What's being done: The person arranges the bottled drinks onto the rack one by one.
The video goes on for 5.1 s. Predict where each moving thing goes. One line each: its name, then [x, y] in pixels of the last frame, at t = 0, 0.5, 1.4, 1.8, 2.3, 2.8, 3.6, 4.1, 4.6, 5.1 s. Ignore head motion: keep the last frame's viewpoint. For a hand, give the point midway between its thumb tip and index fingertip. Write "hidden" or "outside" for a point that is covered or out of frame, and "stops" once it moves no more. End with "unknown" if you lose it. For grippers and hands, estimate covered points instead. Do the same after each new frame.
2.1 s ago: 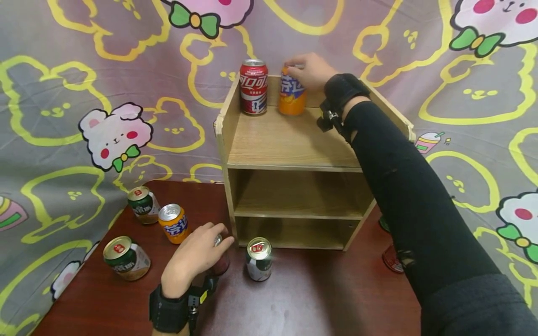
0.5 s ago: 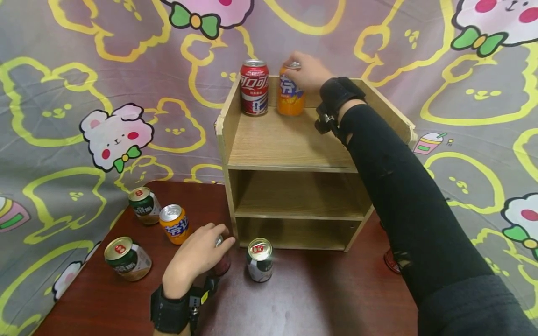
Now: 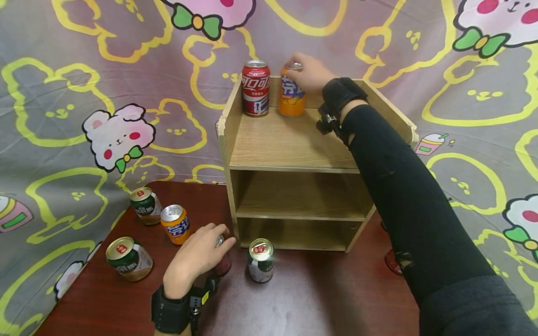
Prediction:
left hand: [230, 237] [234, 238] [238, 240] [238, 241] [235, 238] [237, 239] [235, 238] [232, 238] [225, 237] [231, 250]
right hand: [285, 67] [288, 63] [305, 119] [302, 152] [312, 194] [321, 232] [318, 241] [324, 237] stops

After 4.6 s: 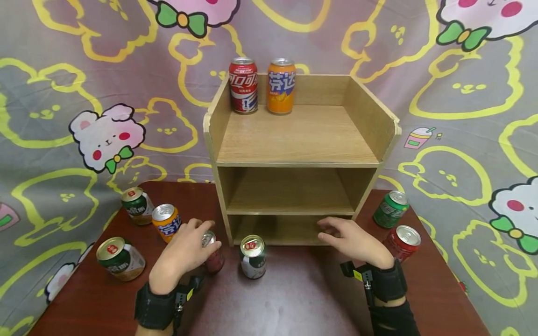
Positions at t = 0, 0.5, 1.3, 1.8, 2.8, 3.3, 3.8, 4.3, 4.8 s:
red Coca-Cola can: [212, 254] [213, 253] [212, 254] [210, 259] [229, 232] [254, 203] [269, 173] [276, 152] [283, 132]
left hand: [216, 235] [223, 247] [220, 250] [219, 257] [238, 229] [266, 200] [283, 167] [289, 144] [298, 124]

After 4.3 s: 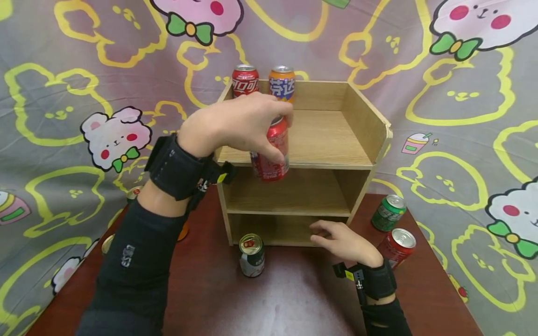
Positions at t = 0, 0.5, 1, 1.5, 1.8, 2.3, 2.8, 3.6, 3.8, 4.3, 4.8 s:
red Coca-Cola can: [272, 149] [279, 132] [281, 132] [290, 126] [294, 124] [303, 120] [309, 118] [315, 112] [317, 111] [319, 108] [320, 107]
left hand: [285, 143] [295, 126] [300, 119] [310, 110] [314, 109] [323, 110] [328, 105] [334, 99] [336, 98] [335, 95] [331, 97]
right hand: [310, 234] [310, 234] [310, 234] [311, 234] [310, 234] [306, 237] stops

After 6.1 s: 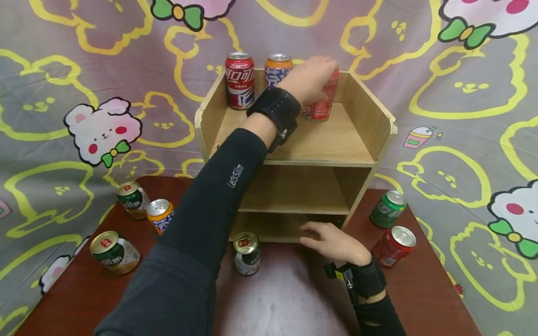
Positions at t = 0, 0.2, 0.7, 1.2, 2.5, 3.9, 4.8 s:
left hand: [331, 85] [331, 84] [332, 82] [333, 80] [336, 70] [327, 68] [327, 60]

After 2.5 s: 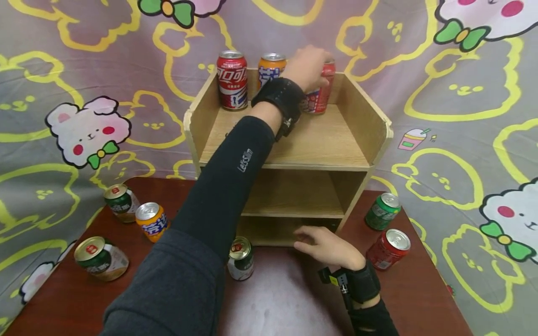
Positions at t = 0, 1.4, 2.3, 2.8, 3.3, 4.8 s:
left hand: [331, 71] [322, 69] [322, 60] [325, 66] [331, 64] [335, 63]

